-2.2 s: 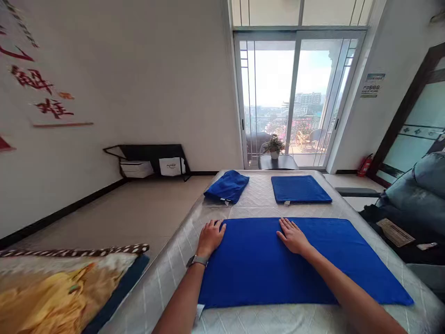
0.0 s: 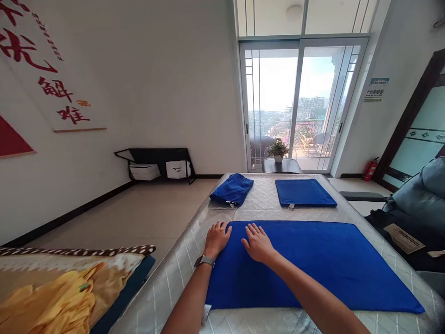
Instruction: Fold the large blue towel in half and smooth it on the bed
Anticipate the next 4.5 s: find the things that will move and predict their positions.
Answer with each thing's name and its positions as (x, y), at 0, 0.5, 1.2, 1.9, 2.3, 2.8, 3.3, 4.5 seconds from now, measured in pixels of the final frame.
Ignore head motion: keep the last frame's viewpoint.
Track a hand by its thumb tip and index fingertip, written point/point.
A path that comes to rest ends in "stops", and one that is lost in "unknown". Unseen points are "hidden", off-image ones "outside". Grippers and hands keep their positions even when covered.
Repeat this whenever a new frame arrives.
right hand: (241, 239)/(245, 227) (237, 241)/(241, 227) (245, 233)/(249, 222) (257, 231)/(264, 220) (266, 229)/(272, 219) (278, 228)/(282, 218) (290, 227)/(294, 218) (327, 228)/(328, 219)

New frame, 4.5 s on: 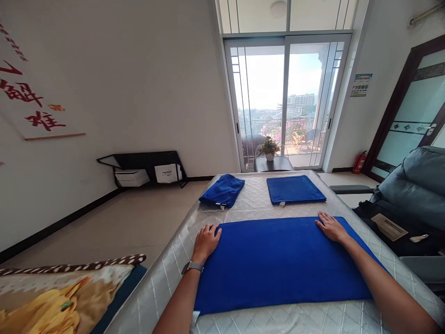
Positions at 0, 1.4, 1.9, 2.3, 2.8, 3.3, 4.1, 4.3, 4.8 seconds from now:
right hand: (316, 222)/(318, 213) (305, 219)/(310, 209) (214, 259)/(225, 238) (216, 259)/(227, 240) (243, 247)/(253, 231) (276, 242)/(283, 228) (329, 237)/(335, 227) (338, 237)/(345, 227) (338, 235)/(347, 226)

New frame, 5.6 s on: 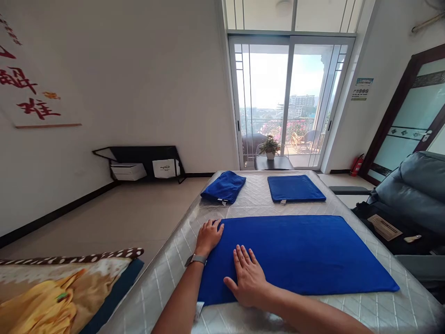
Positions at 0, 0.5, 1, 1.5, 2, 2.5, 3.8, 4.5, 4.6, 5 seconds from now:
right hand: (224, 277)/(233, 249) (259, 267)/(264, 244) (315, 257)/(319, 241) (352, 254)/(356, 240) (352, 253)/(353, 237) (285, 250)/(282, 234) (333, 223)/(337, 216) (333, 223)/(337, 217) (334, 223)/(337, 216) (285, 221)/(285, 211)

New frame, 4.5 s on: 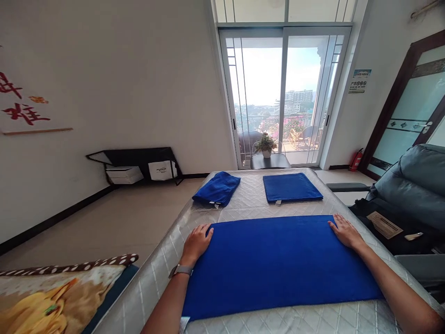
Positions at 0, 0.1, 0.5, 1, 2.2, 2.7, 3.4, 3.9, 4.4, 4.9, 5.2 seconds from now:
right hand: (330, 224)/(334, 217) (331, 224)/(334, 216) (279, 225)/(279, 213) (212, 238)/(217, 225) (278, 227)/(283, 217) (325, 223)/(329, 215) (330, 222)/(336, 214) (240, 251)/(245, 232) (207, 263)/(219, 242) (249, 250)/(258, 234) (287, 243)/(295, 230)

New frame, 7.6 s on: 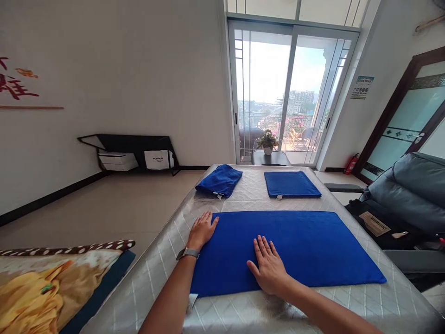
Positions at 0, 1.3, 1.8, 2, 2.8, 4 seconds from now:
large blue towel: (278, 248) (278, 248) (278, 248) (278, 248) (278, 248) (291, 248)
right hand: (248, 261)/(254, 240) (343, 251)/(346, 238) (339, 247)/(339, 237) (303, 239)/(302, 227) (309, 220)/(310, 212) (332, 213)/(331, 213)

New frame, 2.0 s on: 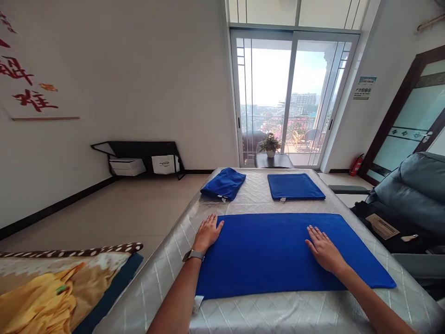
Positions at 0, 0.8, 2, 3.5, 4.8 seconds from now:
large blue towel: (286, 252) (286, 252) (289, 252) (282, 251) (241, 257)
left hand: (223, 222)/(217, 215) (222, 223)/(217, 216) (223, 221)/(220, 218) (355, 267)/(353, 269) (185, 286)/(184, 295)
right hand: (307, 242)/(306, 230) (313, 222)/(314, 215) (336, 216)/(336, 216) (334, 213)/(336, 210) (214, 213)/(211, 213)

